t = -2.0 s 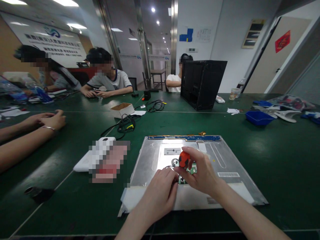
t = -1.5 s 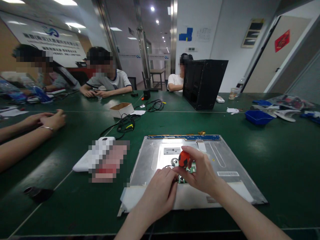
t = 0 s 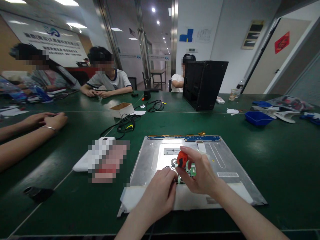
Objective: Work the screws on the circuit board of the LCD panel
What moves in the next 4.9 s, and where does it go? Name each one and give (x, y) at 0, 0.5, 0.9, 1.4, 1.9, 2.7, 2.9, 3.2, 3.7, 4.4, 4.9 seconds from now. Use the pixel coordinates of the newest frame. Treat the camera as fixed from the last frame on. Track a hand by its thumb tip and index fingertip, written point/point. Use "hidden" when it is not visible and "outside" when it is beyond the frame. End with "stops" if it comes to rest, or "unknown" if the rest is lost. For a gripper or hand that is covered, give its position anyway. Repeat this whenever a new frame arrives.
orange and black screwdriver: (182, 161) (187, 159) (195, 143) (224, 147) (225, 146) (220, 136) stops
left hand: (174, 184)/(179, 183) (173, 183)/(179, 184) (172, 182)/(177, 182) (168, 153)/(172, 150) (169, 149)/(171, 151) (181, 152)/(184, 155) (196, 156)/(198, 158) (199, 157)/(201, 160) (201, 160)/(201, 162) (199, 157)/(202, 161) (200, 157)/(201, 161)
right hand: (180, 167)/(179, 149) (183, 166)/(186, 146) (190, 149)/(196, 132) (221, 142)/(224, 140) (222, 141)/(224, 139) (220, 130)/(222, 132) (219, 130)/(222, 131) (219, 131)/(221, 131) (218, 132)/(219, 131) (219, 131)/(221, 125) (216, 138)/(219, 125)

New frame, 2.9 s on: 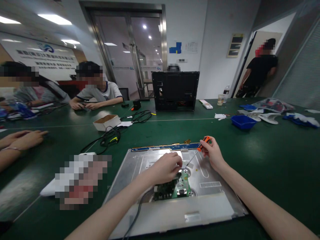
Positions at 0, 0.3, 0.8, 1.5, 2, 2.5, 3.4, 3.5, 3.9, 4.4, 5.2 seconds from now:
orange and black screwdriver: (202, 145) (202, 146) (201, 146) (201, 144) (199, 147) (199, 148) (189, 143) (191, 144) (196, 146) (193, 149) (191, 150)
left hand: (178, 168)/(181, 170) (183, 169)/(184, 173) (184, 172)/(185, 174) (183, 169)/(186, 173) (184, 168)/(186, 173) (184, 171)/(185, 173) stops
right hand: (200, 139)/(205, 139) (199, 140)/(204, 139) (199, 141)/(203, 139) (199, 141)/(202, 134) (195, 148)/(198, 135) (194, 150)/(197, 136) (183, 147)/(185, 133) (184, 147)/(187, 133) (189, 148)/(193, 133) (187, 151)/(189, 137) (188, 155)/(187, 138)

